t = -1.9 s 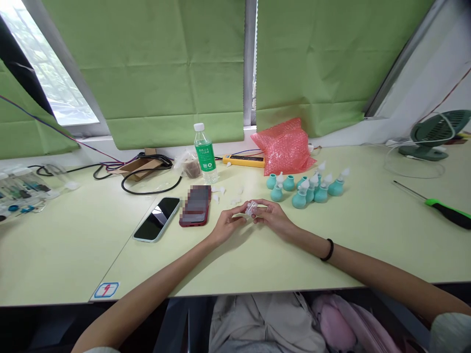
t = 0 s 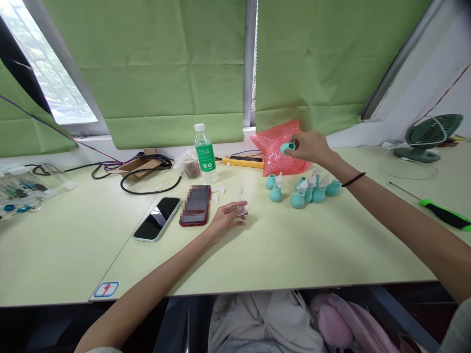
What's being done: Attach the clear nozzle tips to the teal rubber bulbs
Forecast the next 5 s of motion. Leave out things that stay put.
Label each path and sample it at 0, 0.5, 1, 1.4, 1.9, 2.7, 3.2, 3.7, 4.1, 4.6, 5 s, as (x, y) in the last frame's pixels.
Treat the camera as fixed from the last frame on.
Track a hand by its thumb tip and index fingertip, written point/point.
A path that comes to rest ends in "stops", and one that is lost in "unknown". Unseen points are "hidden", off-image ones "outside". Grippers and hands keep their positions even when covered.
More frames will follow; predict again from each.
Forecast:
teal rubber bulb: (287, 148) (258, 219) (262, 212) (263, 215) (264, 219) (270, 226) (271, 226) (271, 217) (269, 219) stops
clear nozzle base: (243, 210) (243, 208) (245, 213) (245, 210) (247, 217) (252, 223) (252, 222) (258, 205) (257, 210) stops
left hand: (244, 210)/(248, 204) (240, 205)/(245, 201) (251, 219)/(249, 206) (247, 215)/(246, 206) (251, 223)/(249, 213) (258, 230)/(259, 221) (257, 229)/(259, 213) (242, 216)/(246, 204) (237, 214)/(245, 201) (231, 210)/(236, 204) (218, 193)/(229, 192)
right hand: (286, 153)/(290, 150) (258, 220)/(254, 215) (257, 215)/(252, 206) (256, 219)/(254, 212) (261, 220)/(258, 216) (262, 236)/(261, 232) (258, 227)/(259, 231) (262, 210)/(255, 212) (260, 214)/(254, 215) (260, 216)/(257, 219) (258, 218)/(257, 220)

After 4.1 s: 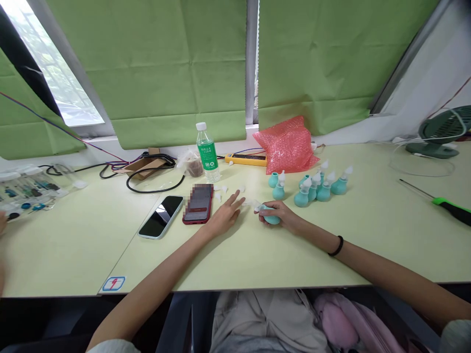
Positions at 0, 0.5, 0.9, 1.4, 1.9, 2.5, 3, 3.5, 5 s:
teal rubber bulb: (271, 217) (272, 218) (270, 219) (271, 218) (268, 218) (267, 217) (269, 217) (268, 221) (250, 182)
clear nozzle base: (258, 208) (259, 209) (257, 210) (257, 208) (254, 211) (254, 213) (255, 214) (253, 213) (251, 171)
translucent white nozzle tip: (224, 188) (224, 188) (231, 188) (240, 187) (247, 205) (248, 210) (249, 211) (248, 211) (249, 163)
left hand: (239, 212)/(247, 199) (233, 208)/(238, 202) (220, 191)/(231, 190) (239, 189)/(242, 186) (244, 205)/(248, 203) (245, 210)/(249, 208) (247, 210)/(250, 210) (246, 209)/(249, 210) (250, 217)/(256, 215)
right hand: (262, 212)/(256, 213) (261, 214)/(258, 217) (259, 216)/(258, 218) (259, 213)/(262, 219) (256, 217)/(261, 223) (258, 220)/(259, 216) (258, 220)/(262, 223) (256, 220)/(263, 227) (251, 173)/(249, 168)

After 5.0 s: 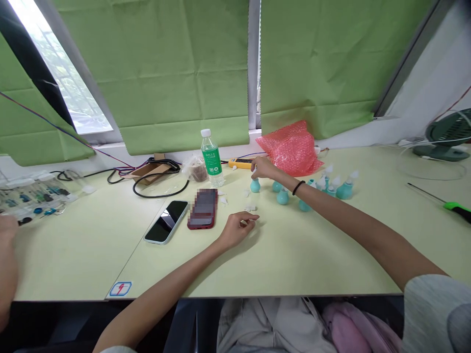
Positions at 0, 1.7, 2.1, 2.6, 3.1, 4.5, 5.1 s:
teal rubber bulb: (277, 186) (262, 198) (262, 201) (262, 206) stops
clear nozzle base: (251, 208) (247, 213) (242, 210) (245, 227) (255, 221) stops
left hand: (255, 222)/(261, 220) (240, 216)/(249, 208) (233, 216)/(240, 210) (240, 212)/(239, 208) (248, 215)/(248, 210) (251, 219)/(257, 206) (254, 224)/(259, 208)
right hand: (255, 178)/(253, 172) (266, 199)/(263, 192) (254, 211)/(245, 203) (250, 227)/(243, 223) (255, 226)/(251, 225) (255, 222)/(252, 223) (255, 221)/(252, 222)

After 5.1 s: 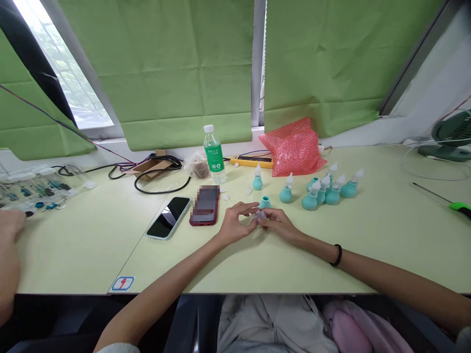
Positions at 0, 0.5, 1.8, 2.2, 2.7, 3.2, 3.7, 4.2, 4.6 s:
teal rubber bulb: (265, 203) (265, 203) (265, 203) (251, 213) (240, 209) (243, 215) (246, 215) (254, 226) (251, 225)
clear nozzle base: (260, 216) (259, 216) (261, 210) (260, 211) (265, 209) (260, 217) (261, 214) (269, 227) (264, 225)
translucent white nozzle tip: (225, 196) (225, 196) (225, 196) (225, 196) (225, 196) (225, 196) (225, 196) (225, 196) (237, 201)
left hand: (257, 221)/(263, 205) (259, 222)/(262, 211) (256, 217)/(252, 195) (258, 219)/(258, 204) (252, 212)/(253, 207) (256, 224)/(253, 221) (260, 225)/(255, 217) (263, 230)/(262, 223) (259, 230)/(261, 220)
right hand: (259, 219)/(255, 219) (259, 220)/(255, 219) (264, 212)/(261, 207) (262, 214)/(257, 212) (266, 214)/(262, 206) (265, 223)/(257, 216) (264, 215)/(259, 218) (253, 201)/(249, 197) (225, 197)/(230, 196)

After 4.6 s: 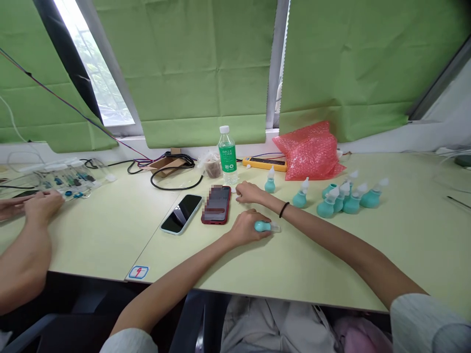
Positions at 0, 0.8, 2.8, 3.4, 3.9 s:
teal rubber bulb: (262, 227) (252, 217) hidden (292, 187) (292, 187)
clear nozzle base: (275, 228) (269, 215) hidden (295, 178) (295, 178)
translucent white nozzle tip: (250, 202) (279, 215) hidden (296, 172) (296, 172)
left hand: (270, 233)/(272, 223) (265, 219)/(265, 213) (266, 220)/(271, 221) (267, 224)/(273, 226) (254, 209)/(252, 202)
right hand: (237, 197)/(242, 197) (282, 220)/(274, 213) unknown

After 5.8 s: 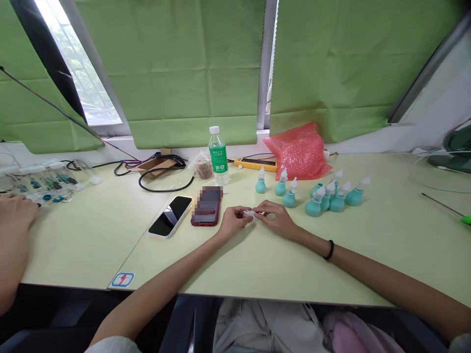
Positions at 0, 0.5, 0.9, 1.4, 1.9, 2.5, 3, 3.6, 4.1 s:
left hand: (254, 217)/(254, 211) (255, 217)/(255, 212) (255, 218)/(254, 212) (254, 216)/(254, 209) (254, 214)/(256, 211) (252, 209)/(256, 212) (250, 209)/(256, 210) (250, 211)/(257, 210) (255, 216)/(259, 209)

